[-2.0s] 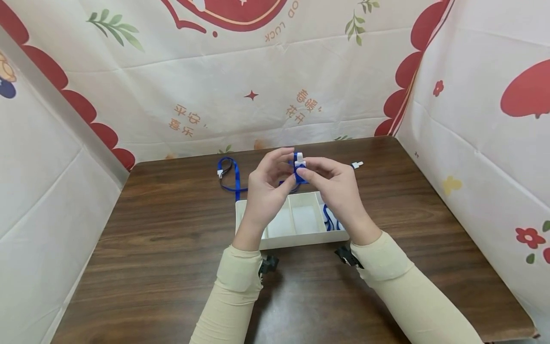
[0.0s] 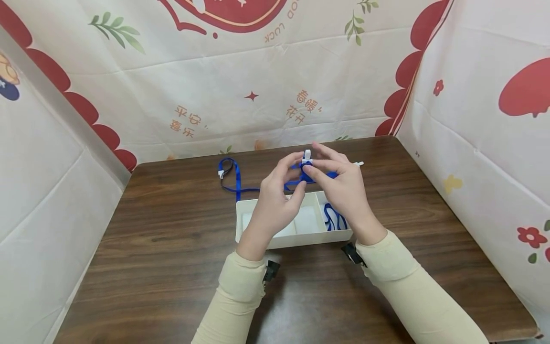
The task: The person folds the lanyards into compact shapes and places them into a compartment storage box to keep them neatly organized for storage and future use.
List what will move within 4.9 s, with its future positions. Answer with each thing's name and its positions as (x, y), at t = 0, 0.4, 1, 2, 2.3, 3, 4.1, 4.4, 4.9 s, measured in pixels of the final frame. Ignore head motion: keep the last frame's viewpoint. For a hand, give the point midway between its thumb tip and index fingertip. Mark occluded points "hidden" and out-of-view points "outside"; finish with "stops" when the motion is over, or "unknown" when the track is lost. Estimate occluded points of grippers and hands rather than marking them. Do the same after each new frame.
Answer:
blue lanyard with white clip: (307, 169) (303, 169) (310, 176) (307, 211) (306, 213) (311, 222) stops
left hand: (313, 168) (309, 167) (274, 203) (265, 219) stops
right hand: (315, 164) (312, 167) (320, 177) (316, 216) (314, 217) (318, 225) (318, 222) (318, 223) (316, 198)

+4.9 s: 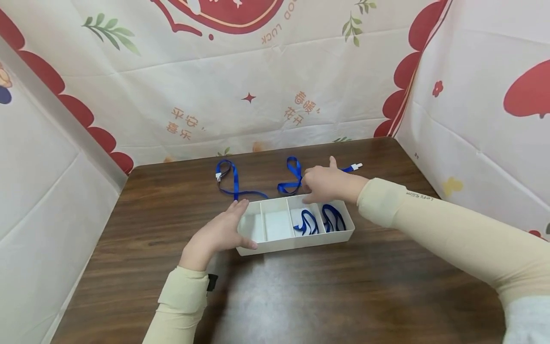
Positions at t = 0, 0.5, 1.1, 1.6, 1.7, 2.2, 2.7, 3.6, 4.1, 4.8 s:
blue lanyard with white clip: (300, 179) (300, 179) (300, 179) (302, 178) (301, 178) (290, 158) (276, 141) (276, 151) (264, 161) (267, 160)
left hand: (261, 222) (271, 193) (266, 189) unknown
right hand: (314, 200) (315, 177) (340, 177) (328, 185) (328, 184) (309, 153) (299, 130) (308, 131) (299, 161) (304, 139)

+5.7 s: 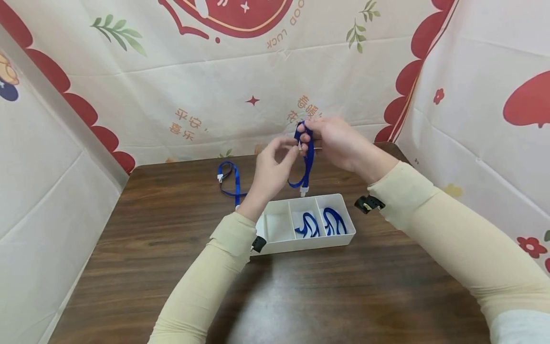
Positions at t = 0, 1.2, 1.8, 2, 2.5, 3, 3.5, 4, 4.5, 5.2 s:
blue lanyard with white clip: (306, 156) (298, 169) (301, 179) (300, 180) (306, 183) (306, 171) stops
left hand: (308, 145) (296, 151) (310, 160) (311, 161) (316, 166) (317, 170) (320, 172) (322, 170) (320, 170) (323, 178)
right hand: (310, 128) (301, 143) (310, 148) (308, 148) (304, 150) (307, 138) (308, 138) (310, 143) (311, 141) (312, 137)

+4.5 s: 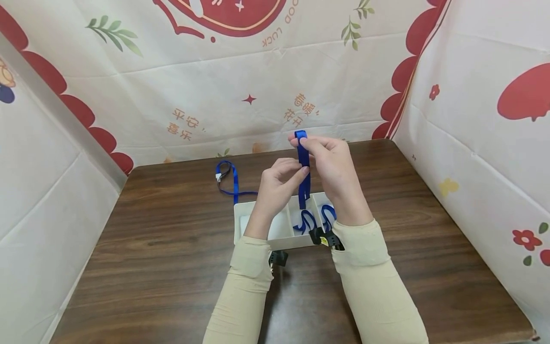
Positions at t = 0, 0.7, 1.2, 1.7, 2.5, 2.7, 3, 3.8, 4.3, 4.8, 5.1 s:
blue lanyard with white clip: (304, 167) (305, 167) (295, 162) (291, 161) (280, 159) (280, 158) (283, 156) (275, 157) (280, 161) (274, 158) (287, 161)
left hand: (316, 168) (319, 175) (312, 166) (307, 160) (294, 156) (294, 155) (298, 156) (284, 150) (284, 152) (282, 151) (292, 154)
right hand: (306, 139) (307, 134) (313, 143) (316, 173) (304, 197) (305, 197) (310, 187) (317, 184) (327, 169) (329, 173) (343, 163)

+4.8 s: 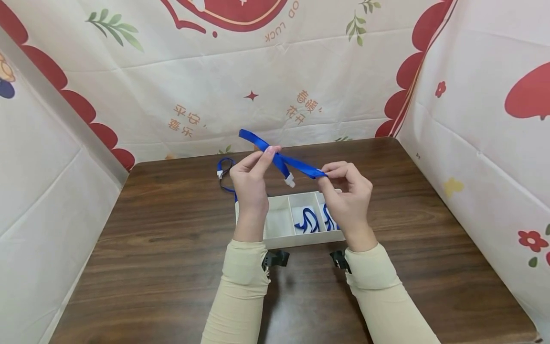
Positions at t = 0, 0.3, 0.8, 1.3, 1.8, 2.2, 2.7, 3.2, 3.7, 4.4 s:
blue lanyard with white clip: (277, 157) (290, 160) (273, 157) (270, 155) (279, 152) (277, 154) (276, 154) (268, 165) (269, 164) (274, 157)
left hand: (285, 149) (294, 152) (278, 147) (277, 147) (296, 148) (289, 150) (285, 147) (253, 141) (257, 139) (263, 144)
right hand: (332, 172) (347, 162) (315, 188) (316, 184) (301, 183) (302, 187) (308, 184) (319, 194) (317, 199) (325, 191)

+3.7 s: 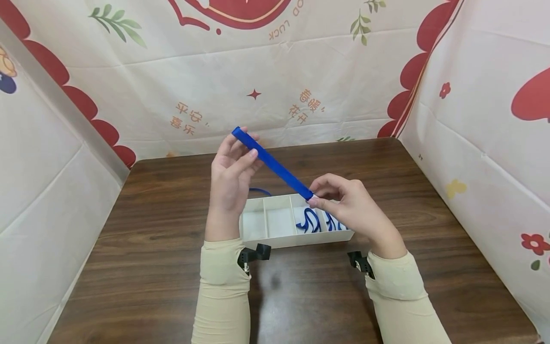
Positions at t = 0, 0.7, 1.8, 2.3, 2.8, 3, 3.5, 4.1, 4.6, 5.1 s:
left hand: (260, 138) (266, 143) (271, 145) (264, 141) stops
right hand: (320, 199) (329, 191) (326, 188) (321, 194) (322, 193) (323, 193) (320, 196) (319, 197) stops

